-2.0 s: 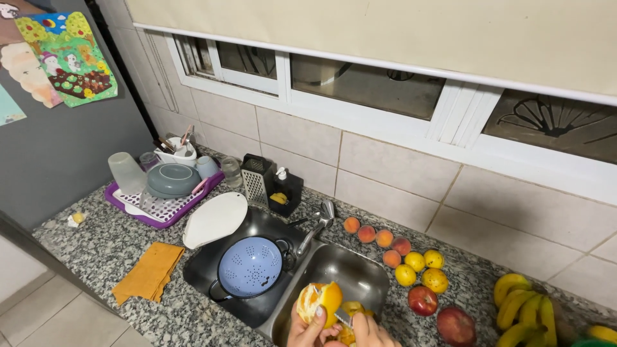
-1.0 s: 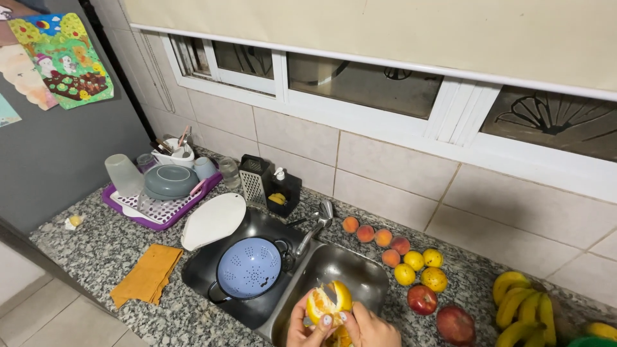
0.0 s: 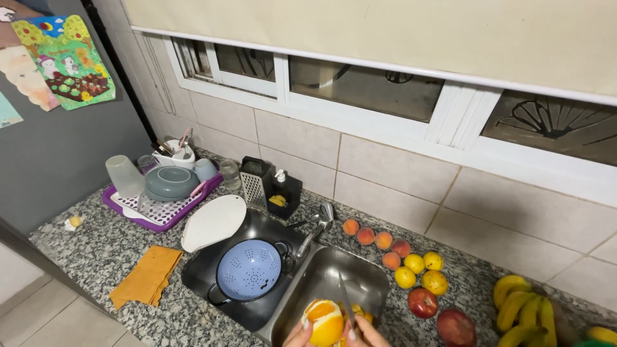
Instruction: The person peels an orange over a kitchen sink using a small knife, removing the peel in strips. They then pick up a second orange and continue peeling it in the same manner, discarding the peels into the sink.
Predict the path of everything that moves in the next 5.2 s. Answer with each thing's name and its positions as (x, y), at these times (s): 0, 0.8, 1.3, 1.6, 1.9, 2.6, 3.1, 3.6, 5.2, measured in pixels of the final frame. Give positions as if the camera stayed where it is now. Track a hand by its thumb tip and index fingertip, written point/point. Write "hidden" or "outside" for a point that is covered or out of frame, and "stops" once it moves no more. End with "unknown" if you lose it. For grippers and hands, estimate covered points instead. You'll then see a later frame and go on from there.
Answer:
partly peeled orange: (323, 322) (327, 317) (329, 317) (329, 318) (328, 318) (325, 309) (318, 310) (329, 311) (308, 329)
small knife: (352, 313) (350, 316) (347, 312) (343, 303) (342, 307) (327, 300) (320, 316) (336, 305) (340, 317)
left hand: (307, 317)/(321, 312) (333, 331)/(323, 294) (338, 332)/(326, 295) (339, 332)/(324, 296) (337, 330)/(321, 294) (337, 322)/(316, 292) (329, 317)/(310, 291) (326, 323)/(320, 293) (295, 325)/(310, 312)

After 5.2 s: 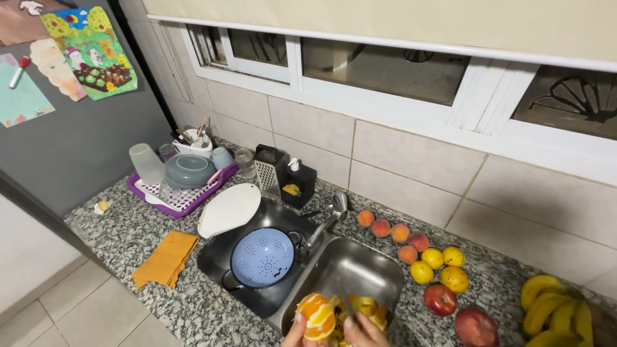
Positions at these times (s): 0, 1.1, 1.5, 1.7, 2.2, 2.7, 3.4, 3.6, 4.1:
partly peeled orange: (315, 316) (333, 312) (327, 308) (329, 307) (319, 310) (329, 325) (336, 323) (337, 321) (332, 312)
small knife: (349, 307) (337, 300) (338, 319) (329, 304) (360, 314) (361, 297) (351, 309) stops
left hand: (302, 311)/(319, 299) (323, 315)/(333, 298) (318, 309)/(324, 297) (325, 314)/(325, 296) (325, 324)/(310, 293) (326, 342)/(326, 300) (330, 336)/(328, 300) (334, 335)/(328, 301) (330, 325)/(319, 295)
right hand: (349, 315)/(347, 333) (331, 332)/(356, 333) (333, 329)/(354, 333) (333, 327)/(351, 322) (362, 309)/(356, 331) (351, 325)/(361, 326) (340, 334)/(367, 337) (341, 332)/(365, 337) (343, 332)/(360, 331)

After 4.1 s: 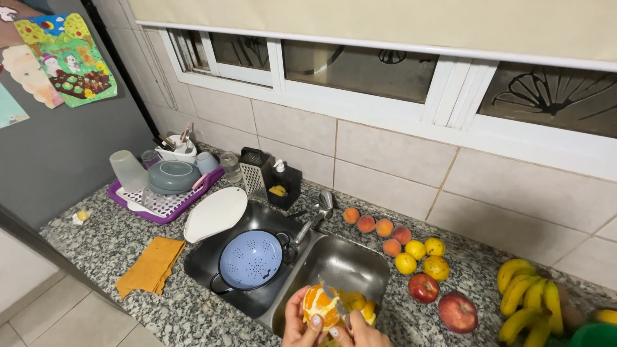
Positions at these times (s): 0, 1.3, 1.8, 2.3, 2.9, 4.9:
partly peeled orange: (321, 307) (319, 313) (317, 310) (315, 308) (301, 306) (314, 306)
small knife: (337, 304) (330, 303) (324, 299) (359, 306) (409, 316) hidden
left hand: (320, 318)/(309, 290) (316, 319)/(308, 286) (320, 313)/(310, 288) (318, 314)/(308, 289) (282, 300)/(301, 294) (314, 315)/(308, 288)

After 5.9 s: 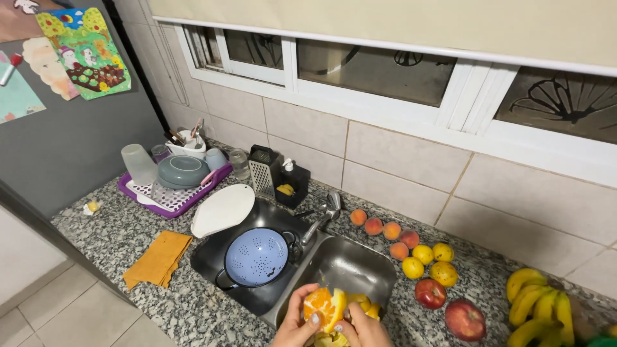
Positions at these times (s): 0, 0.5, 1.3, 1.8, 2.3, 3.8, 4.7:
partly peeled orange: (322, 308) (322, 311) (323, 309) (310, 304) (321, 306) (318, 313) (326, 316)
small knife: (345, 313) (342, 308) (333, 294) (339, 311) (319, 295) (341, 309) (341, 305)
left hand: (320, 316)/(319, 290) (328, 327)/(325, 291) (326, 313)/(329, 295) (311, 298)/(317, 291) (317, 302)/(322, 291) (302, 297)/(316, 292) (329, 326)/(327, 295)
right hand: (336, 324)/(348, 317) (329, 331)/(349, 324) (334, 330)/(353, 319) (335, 331)/(350, 316) (321, 330)/(347, 320) (339, 311)/(336, 307) (336, 332)/(358, 325)

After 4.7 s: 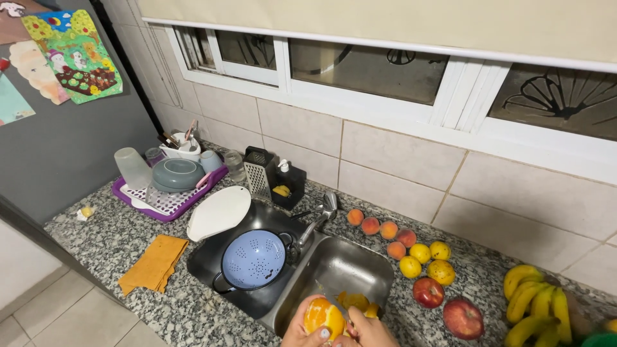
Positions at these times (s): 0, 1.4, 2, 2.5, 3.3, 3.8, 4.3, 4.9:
partly peeled orange: (324, 319) (321, 309) (310, 303) (326, 318) (328, 307) (325, 311) (298, 303) (305, 314)
small knife: (339, 307) (318, 299) (350, 311) (342, 305) (332, 294) (334, 305) (349, 299) (359, 334)
left hand: (327, 329)/(325, 298) (321, 313)/(317, 297) (303, 300)/(309, 292) (322, 327)/(328, 296) (330, 316)/(329, 292) (334, 322)/(320, 296) (281, 296)/(300, 290) (305, 297)/(310, 306)
right hand: (334, 335)/(357, 327) (324, 327)/(346, 318) (354, 301)/(354, 337) (330, 334)/(352, 323) (331, 325)/(351, 322) (339, 321)/(337, 314) (357, 294)/(352, 328) (343, 342)/(351, 331)

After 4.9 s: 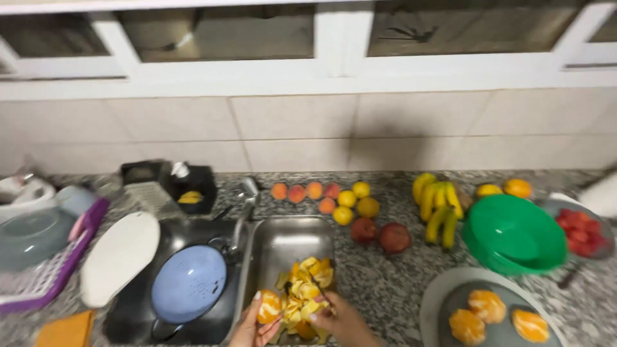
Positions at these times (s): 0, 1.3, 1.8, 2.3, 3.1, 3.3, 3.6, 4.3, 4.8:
small knife: (323, 297) hidden hidden (418, 291) (269, 283) (273, 288) (290, 284) (302, 283) (294, 290)
speckled yellow orange: (367, 207) (367, 207) (364, 202) (392, 293) (265, 305) (273, 316) (289, 309) (310, 306) (304, 309)
left hand: (261, 292)/(269, 296) (402, 264)/(395, 255) (373, 212)/(357, 191) (391, 293)/(383, 273) (248, 285)/(270, 285) (255, 300)/(268, 285) (266, 300)/(300, 307) (289, 297)/(300, 304) (282, 300)/(295, 306)

